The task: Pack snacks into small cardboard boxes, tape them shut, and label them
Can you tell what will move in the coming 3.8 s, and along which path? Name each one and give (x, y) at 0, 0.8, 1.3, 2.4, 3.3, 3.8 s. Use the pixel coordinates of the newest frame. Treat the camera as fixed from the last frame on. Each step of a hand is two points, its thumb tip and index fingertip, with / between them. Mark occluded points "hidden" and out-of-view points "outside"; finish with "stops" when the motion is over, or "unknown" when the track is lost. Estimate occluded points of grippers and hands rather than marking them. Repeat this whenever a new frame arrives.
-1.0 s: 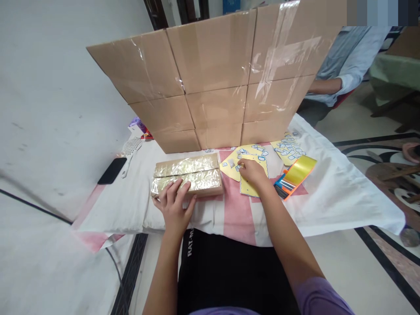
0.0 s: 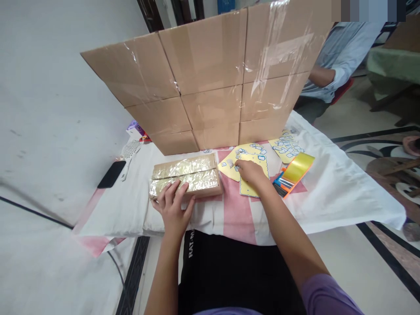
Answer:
yellow sticker sheet: (232, 163) (232, 163) (232, 163) (238, 159) (243, 159) (248, 157)
small blue-edged label sticker: hidden hidden hidden (235, 170) (241, 156) (242, 153)
left hand: (192, 195)/(187, 184) (192, 192)/(187, 181) (192, 192)/(187, 180) (236, 171)/(233, 170) (241, 158)/(242, 155) (241, 149)/(242, 152)
right hand: (242, 169)/(235, 166) (245, 175)/(233, 170) (244, 174)/(236, 172) (248, 175)/(243, 169) (246, 177)/(242, 176) (249, 175)/(244, 173)

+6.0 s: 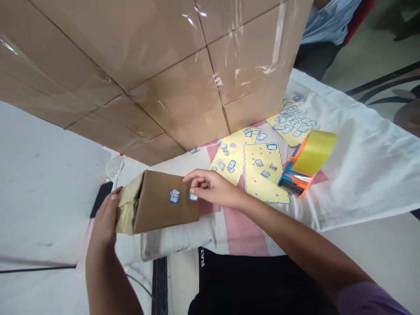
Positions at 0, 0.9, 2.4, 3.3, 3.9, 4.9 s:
small blue-edged label sticker: (194, 196) (208, 200) (207, 199) (213, 201) hidden (208, 199)
right hand: (189, 192)/(184, 185) (204, 199)/(206, 194) (204, 199)/(208, 191) (213, 196)/(215, 201) unknown

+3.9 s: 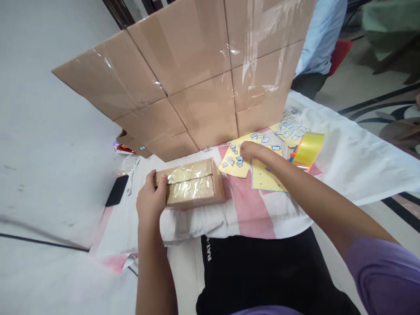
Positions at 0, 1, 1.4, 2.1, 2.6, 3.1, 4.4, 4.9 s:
small cardboard box sealed with yellowish tape: (191, 185) (191, 184) (192, 184) (191, 184) (191, 185) (190, 185) (188, 207) (195, 204)
small blue-edged label sticker: hidden (223, 183) (223, 182) (221, 182) (221, 183) (220, 183) (216, 216) (235, 217)
left hand: (164, 174)/(156, 171) (165, 173)/(158, 170) (164, 174)/(157, 170) (166, 173)/(157, 170) (164, 174)/(156, 171) (165, 174)/(156, 171) (162, 181)/(162, 176) (138, 190)/(138, 183)

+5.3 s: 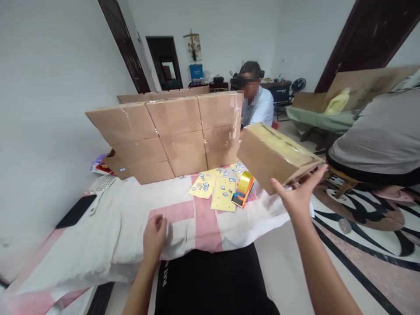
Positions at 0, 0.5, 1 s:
small cardboard box sealed with yellowish tape: (220, 173) (260, 148) (252, 140)
left hand: (164, 218)/(163, 217) (170, 223)/(169, 221) (169, 226)/(168, 222)

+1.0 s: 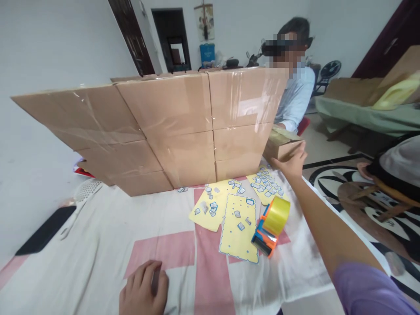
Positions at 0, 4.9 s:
left hand: (158, 273)/(158, 263) (74, 200)/(67, 200)

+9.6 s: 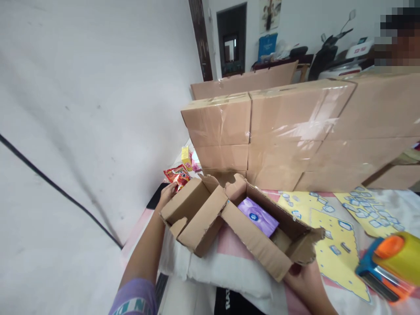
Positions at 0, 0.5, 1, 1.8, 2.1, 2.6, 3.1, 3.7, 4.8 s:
small cardboard box with torn flaps: (269, 229) (264, 226) (264, 224) (261, 254) (256, 247) (266, 248) (269, 249) (271, 240) (289, 264)
empty open cardboard box: (194, 214) (194, 214) (192, 218) (179, 231) stops
orange and blue tape dispenser with yellow tape: (392, 267) (392, 267) (392, 267) (392, 267) (392, 267) (392, 267) (392, 267) (392, 267) outside
right hand: (277, 261)/(287, 241) (276, 259)/(294, 234) (273, 263)/(310, 235) (300, 279)/(308, 247) (332, 267)/(317, 239) (306, 256)/(304, 224) (322, 241)/(293, 224) (418, 263)/(394, 253) outside

